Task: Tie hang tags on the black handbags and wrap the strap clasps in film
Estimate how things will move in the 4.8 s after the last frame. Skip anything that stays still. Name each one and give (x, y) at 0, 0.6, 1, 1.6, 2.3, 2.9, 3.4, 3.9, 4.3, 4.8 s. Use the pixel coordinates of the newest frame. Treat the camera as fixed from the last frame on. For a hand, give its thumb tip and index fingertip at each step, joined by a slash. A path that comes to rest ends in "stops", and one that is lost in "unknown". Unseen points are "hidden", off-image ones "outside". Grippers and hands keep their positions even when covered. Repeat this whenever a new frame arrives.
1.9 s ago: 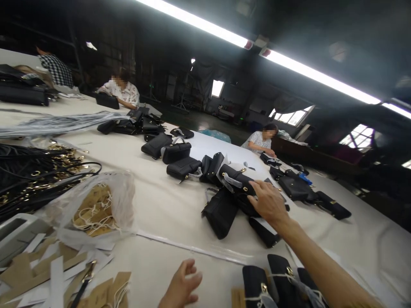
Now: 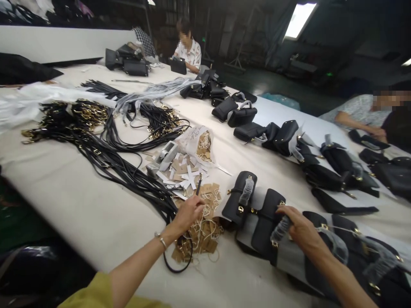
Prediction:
brown hang tag with string: hidden (194, 215) (184, 221) (149, 272) hidden hidden (274, 220) (269, 210) (265, 203) (266, 182)
left hand: (206, 207)/(208, 208) (192, 220)/(187, 218) (184, 225)/(183, 219) (174, 235)/(168, 244) (197, 240)/(190, 247) (232, 262)/(233, 265) (248, 190)/(254, 188) (245, 184)/(243, 187) (246, 176)/(244, 179) (250, 173)/(252, 168)
right hand: (295, 227)/(278, 213) (289, 225)/(276, 204) (170, 258)/(177, 228) (214, 240)/(213, 238) (216, 265)/(223, 261) (225, 268)/(213, 260) (260, 192)/(262, 199) (255, 194)/(253, 197) (259, 192)/(256, 195) (270, 182)/(266, 181)

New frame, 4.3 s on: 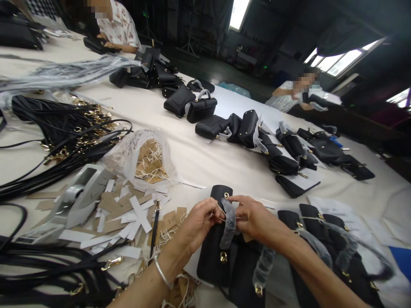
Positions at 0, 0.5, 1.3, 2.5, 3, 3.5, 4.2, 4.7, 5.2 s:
brown hang tag with string: (247, 235) (242, 200) (216, 194) (208, 201) stops
left hand: (219, 205)/(216, 213) (223, 198)/(223, 187) (221, 194)/(218, 195) (169, 281)/(172, 283) (150, 303)/outside outside outside (267, 250)/(271, 242) (266, 244)/(268, 247)
right hand: (238, 220)/(235, 227) (247, 200)/(242, 198) (233, 188)/(227, 189) outside (186, 294)/(188, 307) outside outside (285, 262)/(271, 256) (276, 257)/(260, 246)

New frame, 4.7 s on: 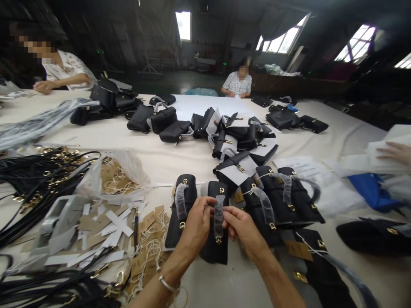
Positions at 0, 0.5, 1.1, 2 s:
brown hang tag with string: hidden hidden (231, 217) (213, 196)
left hand: (209, 207)/(214, 201) (215, 205)/(218, 207) (205, 187)/(203, 196) (208, 197)/(208, 187)
right hand: (222, 210)/(219, 212) (216, 209)/(212, 208) (234, 200)/(222, 202) (216, 194)/(217, 202)

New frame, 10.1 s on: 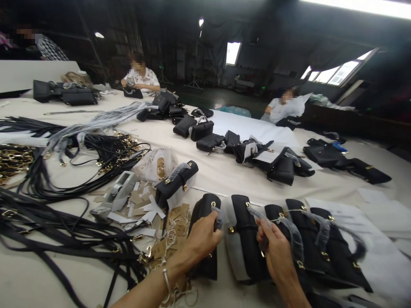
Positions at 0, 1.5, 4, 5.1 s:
black handbag with wrapped handle: (176, 183) (191, 183) (193, 208) (193, 208)
black handbag with wrapped handle: (205, 233) (218, 234) stops
black handbag with wrapped handle: (249, 238) (250, 241) (244, 251) (244, 251)
left hand: (216, 232)/(218, 226) (191, 165)/(195, 169) outside outside
right hand: (260, 218)/(256, 221) (252, 236)/(254, 235) (133, 282)/(138, 284) outside

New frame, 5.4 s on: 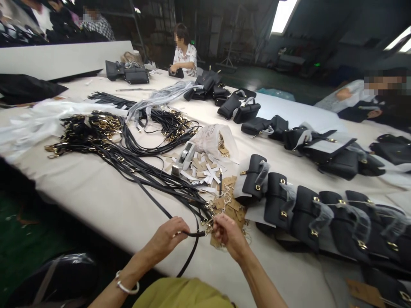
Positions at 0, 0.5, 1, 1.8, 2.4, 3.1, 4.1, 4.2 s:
black strap with gold clasps: (193, 234) (198, 232) (196, 229) (192, 213) (201, 168) (196, 154) (205, 159) (205, 159)
brown hang tag with string: (216, 240) (205, 247) (195, 231) (199, 236) (216, 238) hidden hidden hidden
left hand: (186, 233)/(187, 238) (188, 219)/(193, 207) (190, 214)/(190, 218) (198, 191)/(200, 200) unknown
right hand: (215, 217)/(215, 224) (222, 226)/(217, 234) (203, 228)/(202, 233) (196, 251)/(199, 259) (212, 226)/(209, 232) (202, 215)/(199, 217) (215, 207)/(212, 211) (214, 209)/(212, 213)

